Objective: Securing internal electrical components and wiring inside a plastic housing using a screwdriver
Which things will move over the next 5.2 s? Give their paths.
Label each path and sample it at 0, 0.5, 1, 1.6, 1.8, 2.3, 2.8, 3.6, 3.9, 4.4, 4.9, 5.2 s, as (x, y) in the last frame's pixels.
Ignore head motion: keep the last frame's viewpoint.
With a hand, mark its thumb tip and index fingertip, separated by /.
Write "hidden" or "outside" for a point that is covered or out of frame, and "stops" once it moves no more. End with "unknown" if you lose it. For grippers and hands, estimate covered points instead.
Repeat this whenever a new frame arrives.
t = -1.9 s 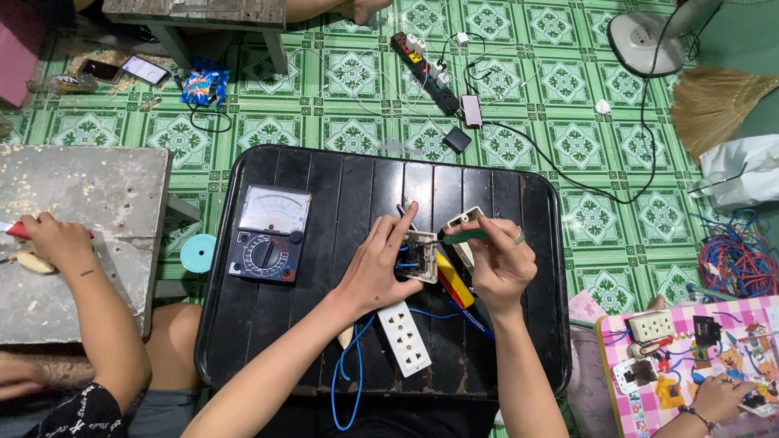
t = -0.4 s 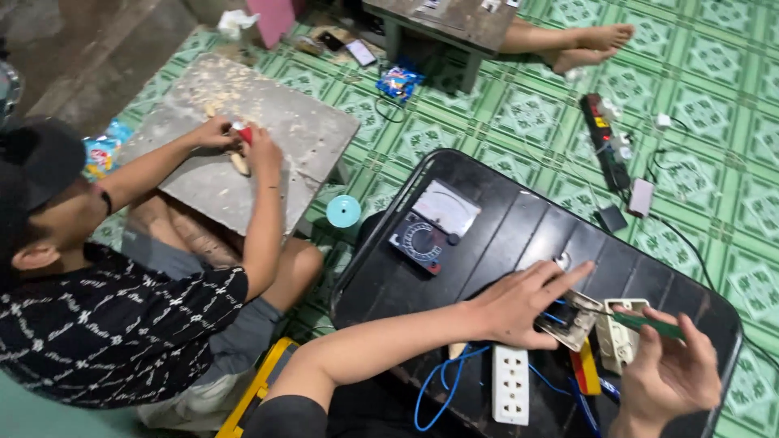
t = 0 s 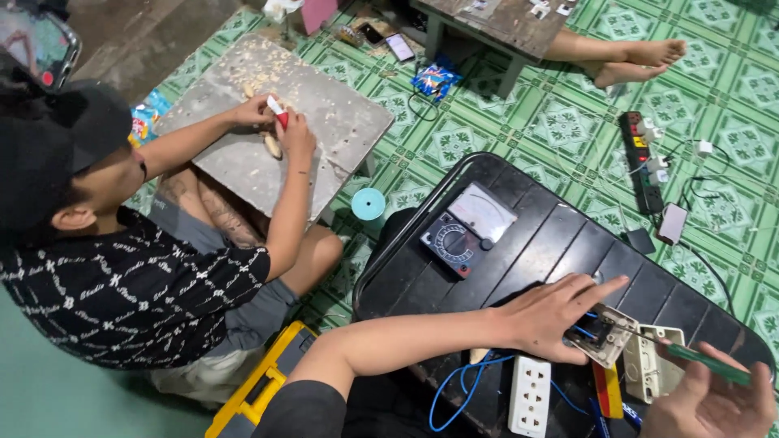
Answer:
green-handled screwdriver: (694, 358) (687, 345) (682, 340) (714, 365) (710, 360) (706, 361) (690, 359) (676, 350) (672, 348) (678, 341) stops
left hand: (582, 356)/(622, 278) (589, 352)/(622, 272) (594, 350)/(623, 272) (583, 352)/(622, 279) (583, 351)/(621, 279) (583, 353)/(623, 281) (574, 348)/(624, 283) (579, 347)/(629, 286) (578, 346)/(627, 284) (576, 343)/(627, 283) stops
right hand: (704, 367)/(761, 367) (686, 342)/(689, 331) (675, 332)/(680, 325) (712, 360)/outside (704, 355)/(776, 365) (693, 361)/(756, 367) (673, 352)/(748, 374) (668, 350)/(720, 358) (669, 350)/(716, 357) (678, 348)/(718, 342) stops

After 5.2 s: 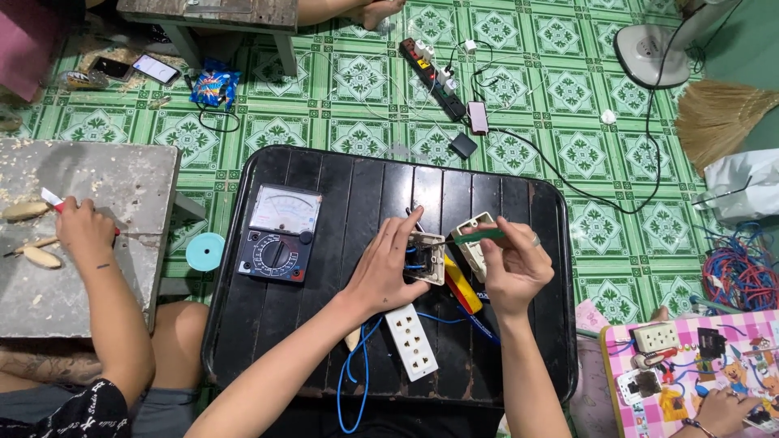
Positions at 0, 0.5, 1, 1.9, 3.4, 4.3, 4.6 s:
right hand: (480, 235)/(495, 217) (477, 237)/(494, 214) (482, 239)/(497, 222) (480, 242)/(490, 227) (481, 240)/(495, 225) (480, 238)/(491, 227) (475, 242)/(487, 233)

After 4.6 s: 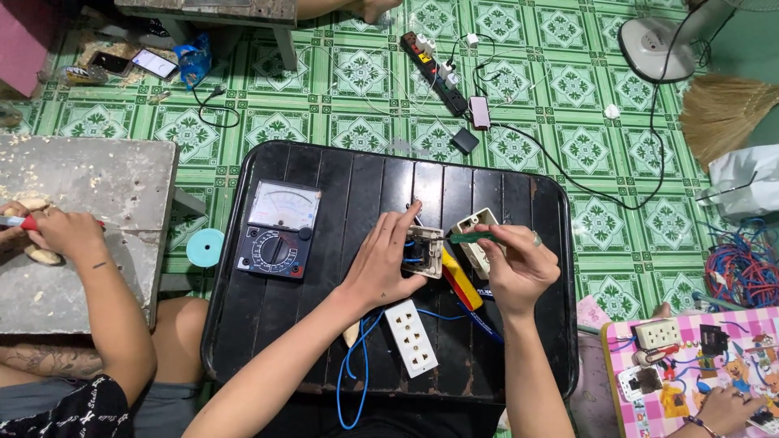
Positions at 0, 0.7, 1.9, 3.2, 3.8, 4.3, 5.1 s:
beige socket plate with blue wires: (421, 251) (412, 247) (408, 248) (409, 253) (406, 245) (403, 229) (391, 231)
left hand: (416, 272)/(421, 200) (402, 264)/(420, 197) (397, 264)/(424, 203) (392, 267)/(430, 211) (403, 240)/(434, 216) (401, 245)/(403, 185) (391, 263)/(391, 197)
right hand: (476, 238)/(489, 228) (454, 248)/(450, 243) (439, 241)/(436, 246) (438, 242)/(439, 256) (436, 249)/(433, 256) (448, 246)/(444, 238) (451, 240)/(445, 232)

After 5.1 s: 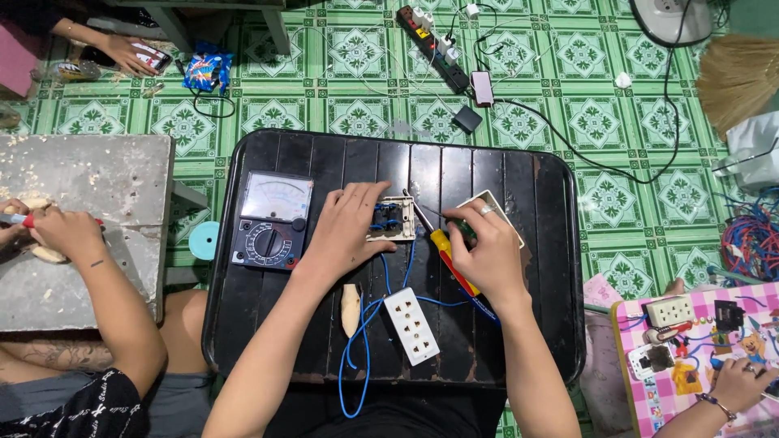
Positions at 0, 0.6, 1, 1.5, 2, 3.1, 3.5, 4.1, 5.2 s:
green-handled screwdriver: (460, 227) (510, 211) (522, 221) (493, 233) (473, 232) (476, 235) (476, 235) (471, 230) (467, 255)
beige plastic back box: (489, 219) (489, 219) (489, 219) (489, 219) (479, 223) (471, 223) (470, 222) (474, 219) (478, 219)
left hand: (391, 251)/(389, 183) (377, 217)/(382, 185) (395, 227)/(399, 218) (396, 224)/(402, 215) (396, 228)/(401, 213) (395, 231)/(400, 213) (392, 232)/(397, 214) (397, 229)/(401, 210) (398, 236)/(403, 214)
right hand: (451, 226)/(444, 219) (522, 203)/(509, 197) (509, 221)/(513, 229) (483, 242)/(484, 234) (495, 220)/(478, 228) (487, 244)/(490, 242) (485, 245)/(489, 237) (486, 237)/(489, 231) (486, 248)/(485, 248)

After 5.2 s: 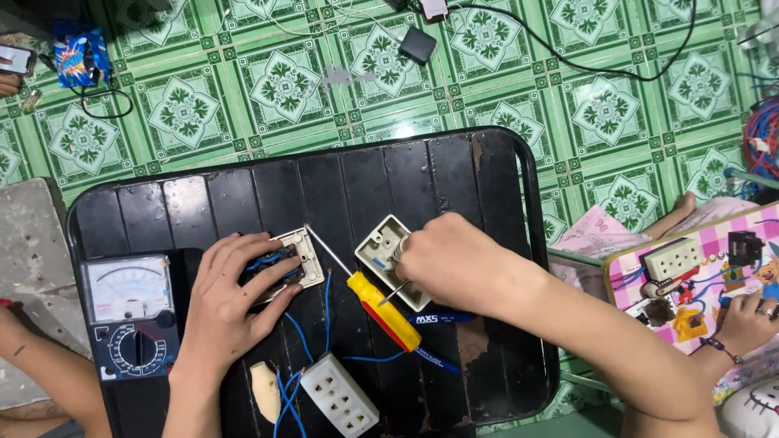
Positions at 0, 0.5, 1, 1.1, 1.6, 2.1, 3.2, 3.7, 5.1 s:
beige socket plate with blue wires: (287, 262) (286, 260) (275, 273) (275, 274) (280, 277) (277, 278) (279, 274) (277, 275) (112, 419)
green-handled screwdriver: (396, 291) (394, 298) (409, 288) (405, 284) (326, 294) hidden hidden hidden hidden
beige plastic back box: (393, 259) (391, 255) (403, 291) stops
left hand: (297, 288)/(296, 261) (296, 284)/(296, 257) (280, 285)/(281, 265) (276, 286)/(280, 274) (270, 282)/(285, 278) (280, 283)/(286, 279) (285, 290)/(287, 281) (294, 289)/(288, 268) outside/(69, 377)
right hand: (420, 278)/(421, 274) (415, 276)/(420, 279) (432, 283)/(435, 277) (433, 288)/(437, 278) (308, 296)/(307, 289) (306, 282)/(311, 277) (306, 278)/(312, 273) (310, 287)/(305, 278) outside/(146, 424)

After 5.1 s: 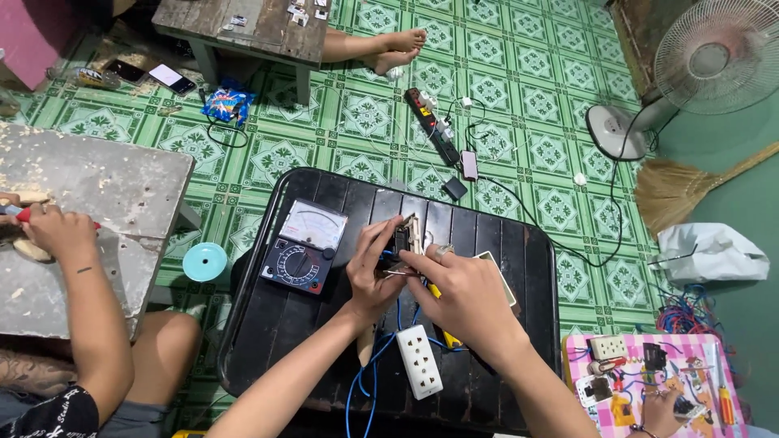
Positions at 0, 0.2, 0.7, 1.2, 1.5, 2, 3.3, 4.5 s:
beige socket plate with blue wires: (402, 245) (400, 244) (409, 254) (415, 254) (418, 257) (420, 257) (421, 261) (424, 263)
green-handled screwdriver: hidden hidden (510, 246) (494, 247) (482, 256) (468, 256) (461, 257) (458, 261)
left hand: (420, 266)/(394, 216) (421, 266)/(395, 217) (426, 285)/(411, 234) (433, 289)/(427, 250) (436, 290)/(429, 256) (438, 289)/(432, 257) stops
right hand: (410, 275)/(404, 259) (410, 277)/(406, 253) (484, 256)/(514, 230) (487, 245)/(505, 224) (465, 258)/(494, 240) (453, 255)/(474, 243) (455, 259)/(472, 250) (457, 260)/(467, 252)

